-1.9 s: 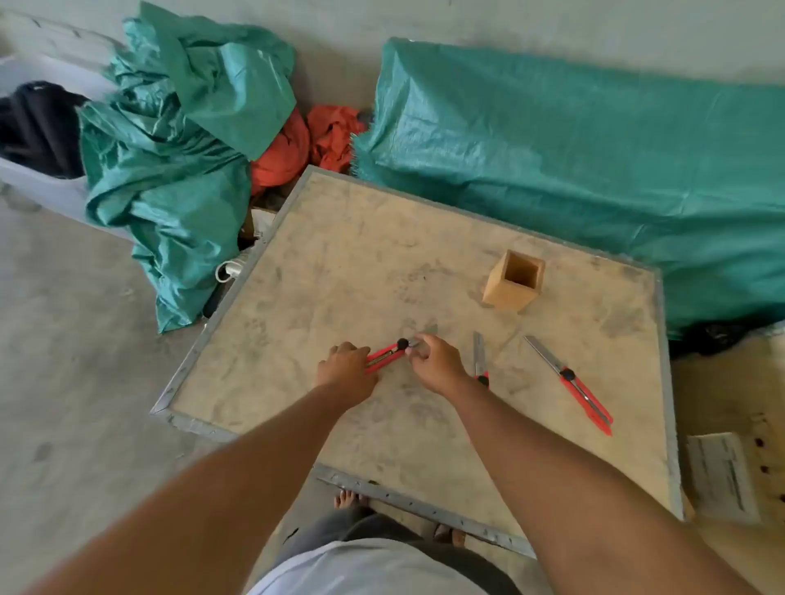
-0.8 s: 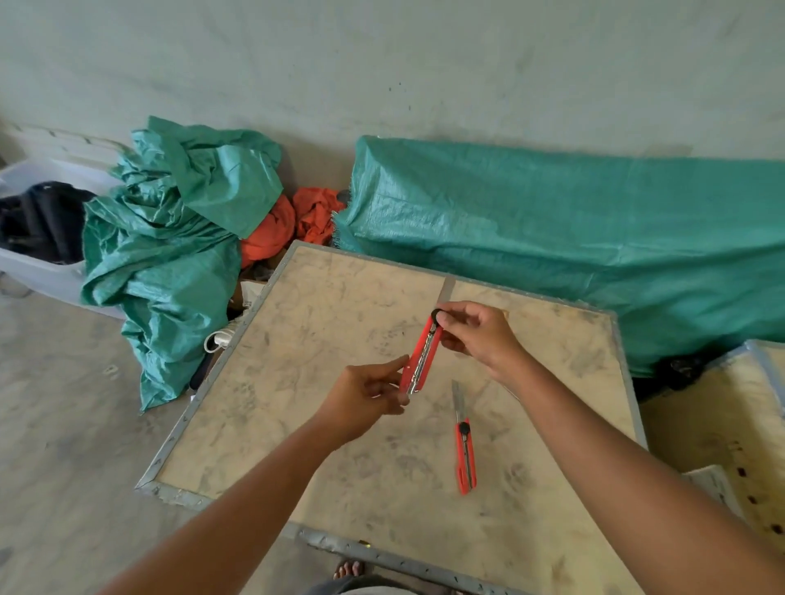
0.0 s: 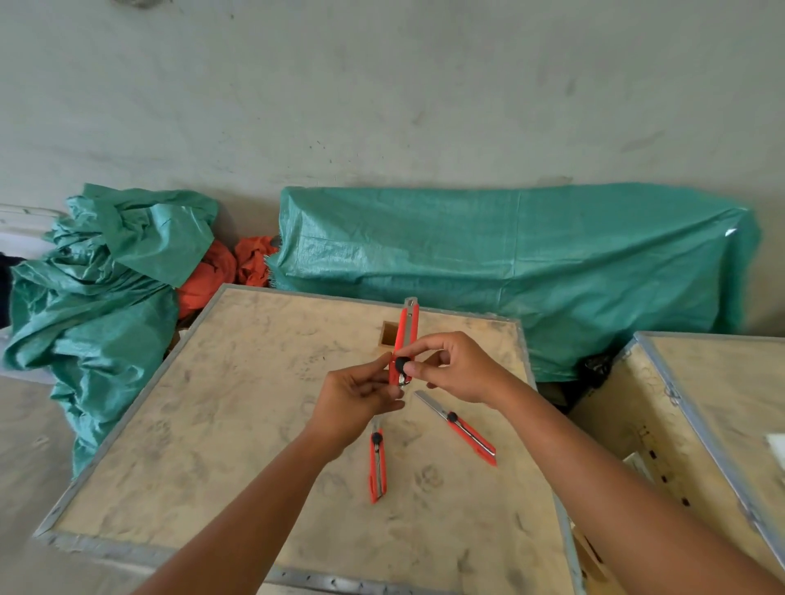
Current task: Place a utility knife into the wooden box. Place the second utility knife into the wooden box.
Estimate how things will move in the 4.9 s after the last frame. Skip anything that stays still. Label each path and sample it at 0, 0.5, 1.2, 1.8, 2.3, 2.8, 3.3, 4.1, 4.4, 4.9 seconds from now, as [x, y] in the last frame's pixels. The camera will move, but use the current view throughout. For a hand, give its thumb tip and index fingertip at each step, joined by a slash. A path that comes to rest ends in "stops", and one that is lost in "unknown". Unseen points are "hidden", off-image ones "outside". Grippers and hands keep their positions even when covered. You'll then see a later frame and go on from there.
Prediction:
red utility knife: [405, 342] [411, 334] [411, 318] [415, 324] [405, 337] [409, 330] stops
red utility knife: [378, 461] [378, 461] [378, 461] [378, 461] [378, 461] [378, 461] [377, 459] [390, 435] [393, 396] [370, 356]
left hand: [395, 398]/[396, 357] [409, 390]/[406, 351] [395, 351]/[394, 323] [384, 352]/[376, 337] [383, 351]/[379, 339] [376, 372]/[372, 360] [374, 487]/[362, 458] [385, 480]/[387, 442] [386, 443]/[383, 407] [364, 411]/[362, 375]
right hand: [406, 369]/[398, 355] [410, 362]/[413, 351] [413, 319]/[410, 309] [413, 324]/[410, 315] [413, 330]/[406, 322] [405, 358]/[402, 350] [384, 442]/[379, 425] [391, 414]/[388, 405] [400, 376]/[393, 363] [374, 380]/[365, 366]

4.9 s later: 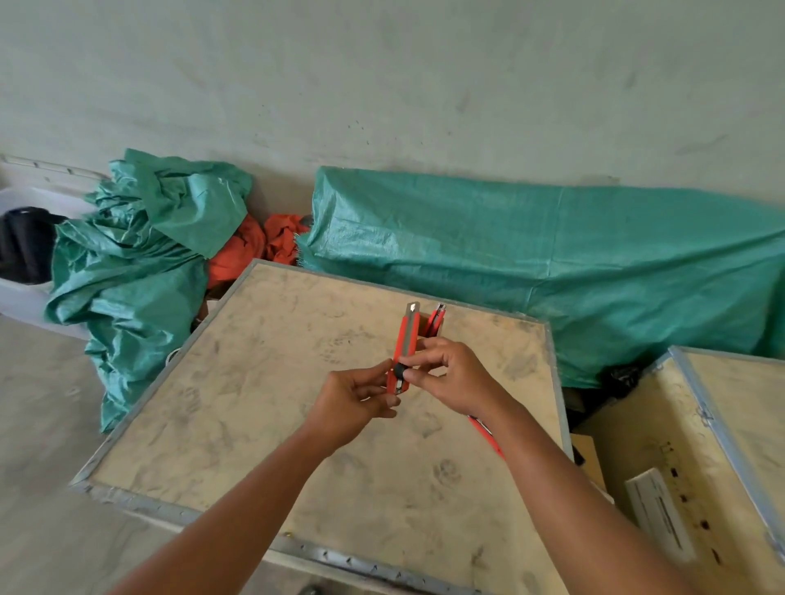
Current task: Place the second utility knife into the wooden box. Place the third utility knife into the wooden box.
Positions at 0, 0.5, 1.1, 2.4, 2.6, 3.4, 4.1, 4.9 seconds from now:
red utility knife: [405, 347] [394, 344] [430, 332] [419, 323] stops
red utility knife: [486, 434] [486, 434] [486, 434] [486, 434] [486, 434] [486, 436] [482, 448] [422, 359]
left hand: [394, 401]/[394, 365] [377, 397]/[384, 360] [411, 378]/[420, 341] [414, 340]/[413, 326] [414, 339]/[414, 323] [459, 405]/[458, 392] [456, 406]/[458, 397] [407, 396]/[407, 369]
right hand: [407, 372]/[398, 357] [387, 374]/[389, 356] [418, 351]/[429, 346] [431, 323]/[425, 311] [437, 325]/[433, 313] [486, 418]/[481, 410] [473, 423]/[468, 414] [429, 341]/[434, 327]

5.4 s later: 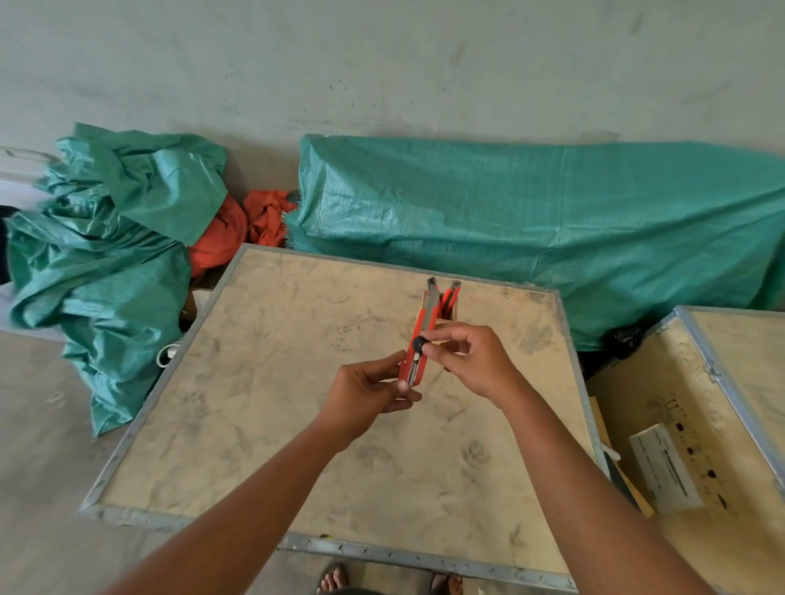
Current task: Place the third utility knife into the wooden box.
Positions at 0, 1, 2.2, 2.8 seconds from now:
red utility knife: [422, 335] [442, 329] [465, 271] [453, 292]
left hand: [408, 386]/[410, 352] [427, 375]/[429, 340] [449, 306]/[439, 283] [438, 320]/[424, 299]
right hand: [424, 347]/[420, 336] [429, 353]/[443, 344] [470, 282]/[468, 273] [455, 308]/[448, 301]

